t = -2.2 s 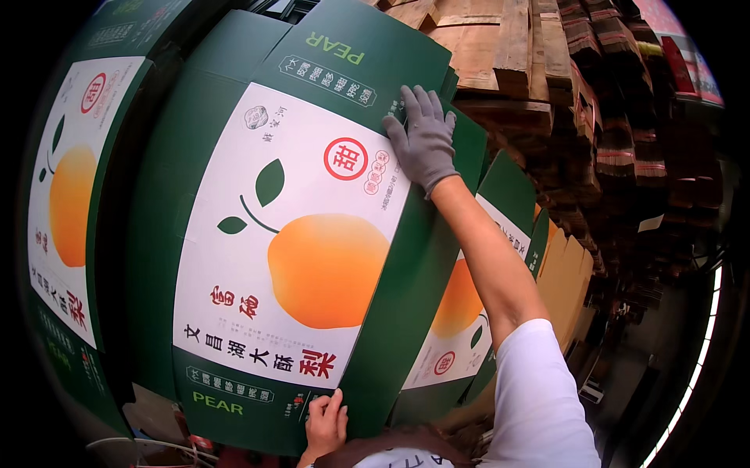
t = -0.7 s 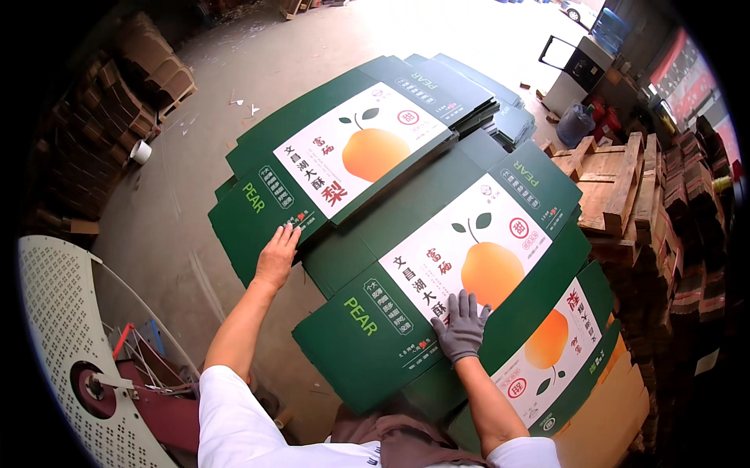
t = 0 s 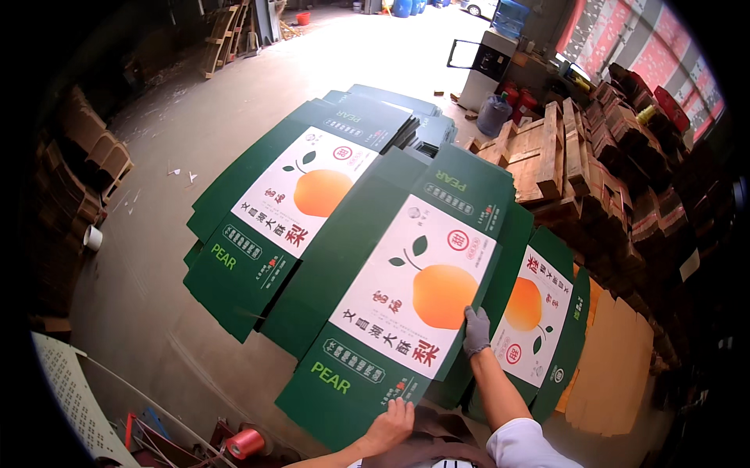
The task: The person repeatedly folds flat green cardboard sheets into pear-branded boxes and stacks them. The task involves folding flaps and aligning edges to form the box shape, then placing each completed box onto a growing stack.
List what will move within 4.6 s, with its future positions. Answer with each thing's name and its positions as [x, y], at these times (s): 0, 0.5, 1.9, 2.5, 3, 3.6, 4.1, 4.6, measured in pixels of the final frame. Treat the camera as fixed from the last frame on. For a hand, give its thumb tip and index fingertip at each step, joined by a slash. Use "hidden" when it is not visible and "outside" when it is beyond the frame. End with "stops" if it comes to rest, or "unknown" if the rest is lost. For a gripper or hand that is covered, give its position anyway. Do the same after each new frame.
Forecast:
green PEAR-printed box body sheet: [416, 287] [429, 256] stops
green and brown box lid sheet: hidden [621, 359] [622, 373] [668, 406] [586, 356] [578, 338] [588, 337] [604, 341]
left hand: [403, 415]/[405, 403] [397, 377]/[404, 359] [530, 392]/[540, 376] [597, 409]/[616, 402] [478, 404]/[490, 388] [475, 416]/[489, 396] [477, 412]/[487, 396] [521, 416]/[526, 391]
right hand: [468, 305]/[464, 303] [465, 279]/[468, 283] [613, 412]/[609, 417] [608, 418]/[612, 414] [517, 418]/[521, 419] [529, 384]/[551, 381] [539, 393]/[555, 390] [497, 415]/[494, 416]

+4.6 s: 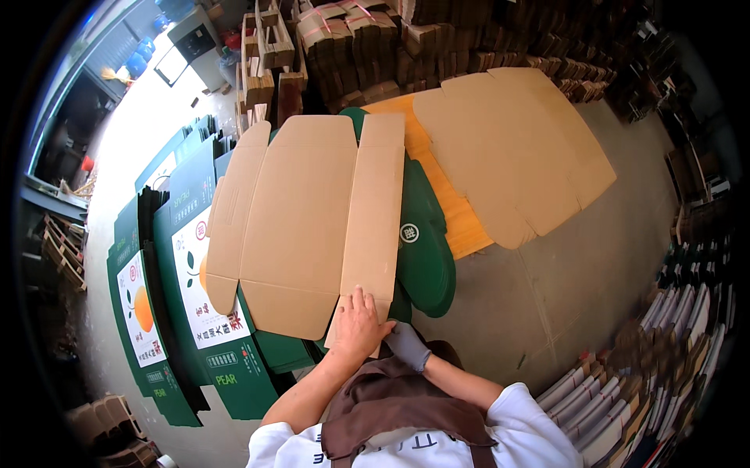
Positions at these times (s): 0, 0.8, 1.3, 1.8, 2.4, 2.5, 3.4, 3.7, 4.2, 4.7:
green PEAR-printed box body sheet: [197, 281] [197, 281] [197, 281] [197, 281] [212, 298] [212, 299] [218, 301] [219, 302] [221, 300] [227, 292]
green and brown box lid sheet: [301, 222] [284, 197] [250, 216] [253, 178] [291, 236] [293, 232] [300, 234] [298, 233] [302, 231] [314, 231]
left hand: [390, 322]/[366, 298] [286, 365]/[278, 372] [249, 413]/[241, 412] [249, 358]/[246, 361] [273, 346]/[262, 342] [276, 349]/[261, 340] [276, 353]/[261, 335] [277, 353]/[261, 335] [277, 352]/[261, 335] [281, 355]/[267, 335]
right hand: [379, 332]/[380, 333] [392, 106]/[379, 114] [360, 65]/[340, 69] unknown

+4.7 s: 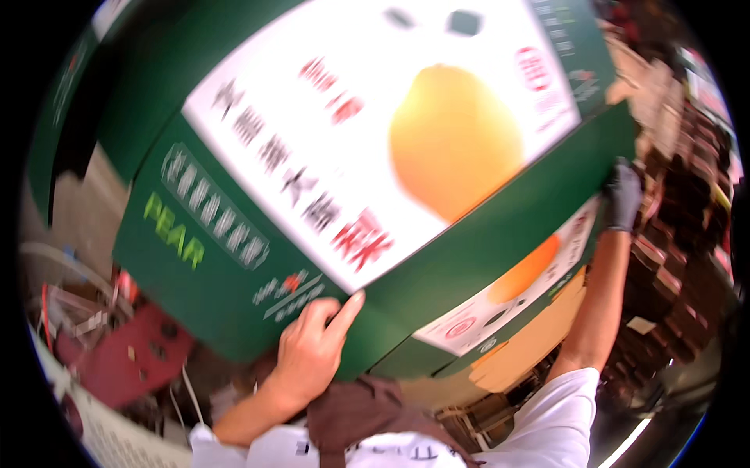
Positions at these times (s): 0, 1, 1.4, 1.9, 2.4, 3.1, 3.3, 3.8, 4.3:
green PEAR-printed box body sheet: [393, 135] [417, 91] [415, 92] [440, 88] [424, 90] stops
green and brown box lid sheet: [516, 281] [494, 269] [492, 270] [484, 265] [491, 267] [511, 270] stops
left hand: [338, 330]/[360, 297] [333, 324]/[351, 294] [335, 323]/[351, 295] [422, 272]/[446, 247] [491, 193]/[515, 169] [374, 127]/[393, 83] [335, 139]/[349, 94] [350, 132]/[369, 89] [234, 108]/[251, 37]
right hand: [622, 161]/[613, 170] [593, 163]/[592, 166] [591, 160]/[590, 168] [590, 157]/[590, 167] [629, 183]/[623, 178] [444, 174]/[480, 129] [484, 113]/[514, 79] [507, 86]/[546, 77] [331, 224]/[381, 188]

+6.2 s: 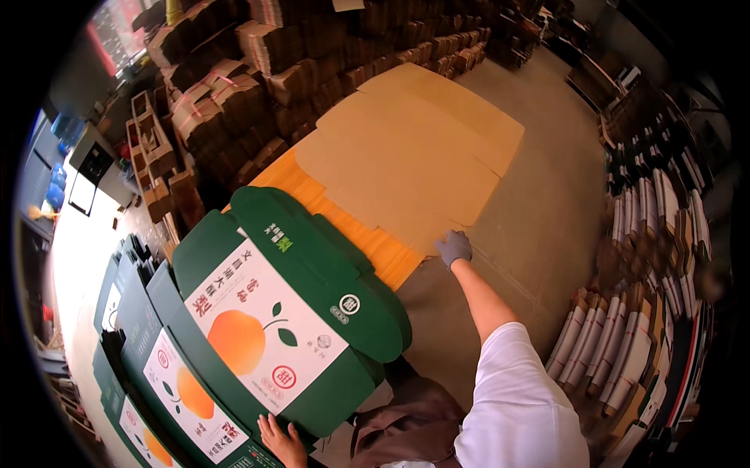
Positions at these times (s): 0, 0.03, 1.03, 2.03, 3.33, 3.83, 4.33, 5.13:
green PEAR-printed box body sheet: [187, 395] [187, 395] [187, 395] [187, 395] [206, 408] [213, 409] [213, 408] [207, 404]
green and brown box lid sheet: [410, 158] [413, 159] [403, 191] [217, 305] [262, 318] [258, 306] [254, 306] [257, 299]
left hand: [290, 424]/[270, 413] [295, 417]/[275, 403] [393, 282]/[387, 272] [209, 409]/[224, 405] [276, 445]/[265, 442] [280, 440]/[256, 432] [279, 439]/[257, 430] [275, 438]/[256, 426]
right hand: [439, 244]/[447, 239] [441, 242]/[450, 237] [521, 221]/[504, 222] [250, 429]/[225, 422] [164, 272]/[162, 253] [158, 269]/[157, 253] [159, 269]/[159, 256] [168, 253]/[167, 239]

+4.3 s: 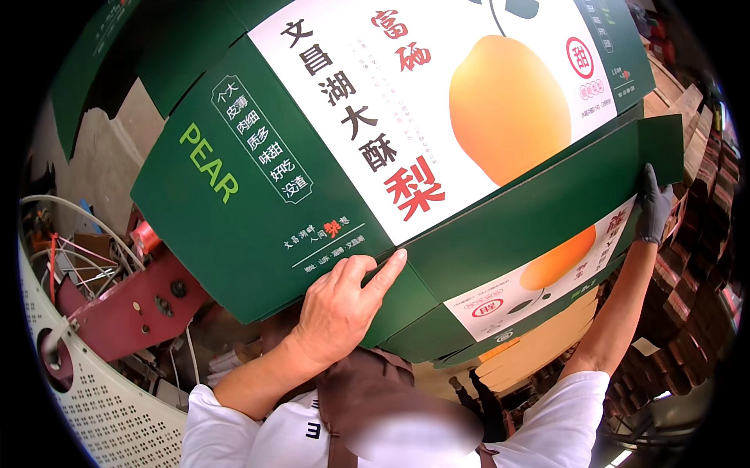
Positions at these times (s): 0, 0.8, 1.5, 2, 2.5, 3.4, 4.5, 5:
green PEAR-printed box body sheet: [439, 99] [455, 85] [465, 79] [465, 73] [464, 72] [466, 75] [456, 69] [456, 69]
green and brown box lid sheet: [548, 269] [550, 271] [528, 260] [522, 259] [523, 258] [525, 261] [535, 268] [535, 268]
left hand: [373, 285]/[400, 255] [384, 291]/[409, 251] [367, 288]/[383, 255] [362, 286]/[379, 254] [362, 285]/[380, 254] [361, 283]/[378, 251] [363, 280]/[380, 250] [358, 283]/[375, 254]
right hand: [652, 165]/[654, 161] [647, 173]/[651, 168] [622, 173]/[637, 172] [615, 170]/[630, 169] [614, 168]/[631, 168] [609, 159]/[632, 152] [545, 138]/[571, 121] [588, 78]/[610, 76]

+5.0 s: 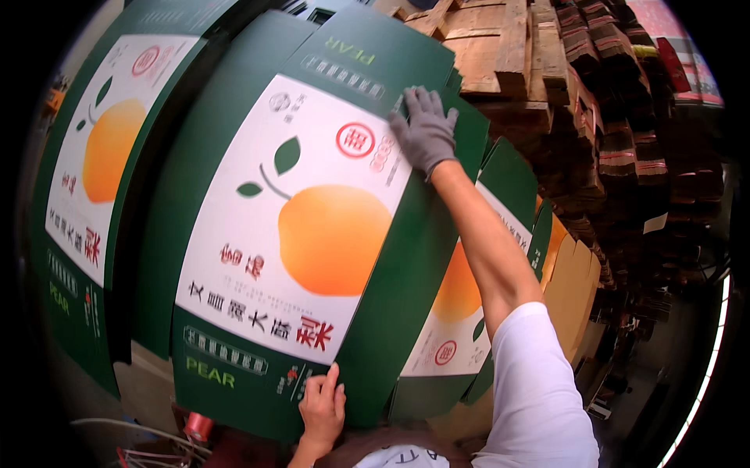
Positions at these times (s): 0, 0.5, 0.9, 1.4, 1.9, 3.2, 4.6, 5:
green PEAR-printed box body sheet: [108, 152] [108, 152] [108, 152] [108, 152] [110, 137] [279, 174] [282, 165] [282, 165]
green and brown box lid sheet: [571, 292] [571, 292] [571, 292] [571, 292] [571, 292] [571, 292] [590, 355] [635, 341]
left hand: [340, 389]/[334, 367] [341, 374]/[333, 354] [317, 403]/[315, 398] [159, 377]/[137, 369] [119, 344]/[103, 325] [288, 405]/[285, 388] [513, 375]/[512, 376] [559, 368]/[553, 370]
right hand: [390, 119]/[409, 92] [307, 276]/[316, 234] [293, 308]/[299, 267] [303, 308]/[309, 268] [295, 294]/[306, 259] [423, 299]/[431, 280] [560, 382]/[558, 380] [680, 376]/[681, 370]

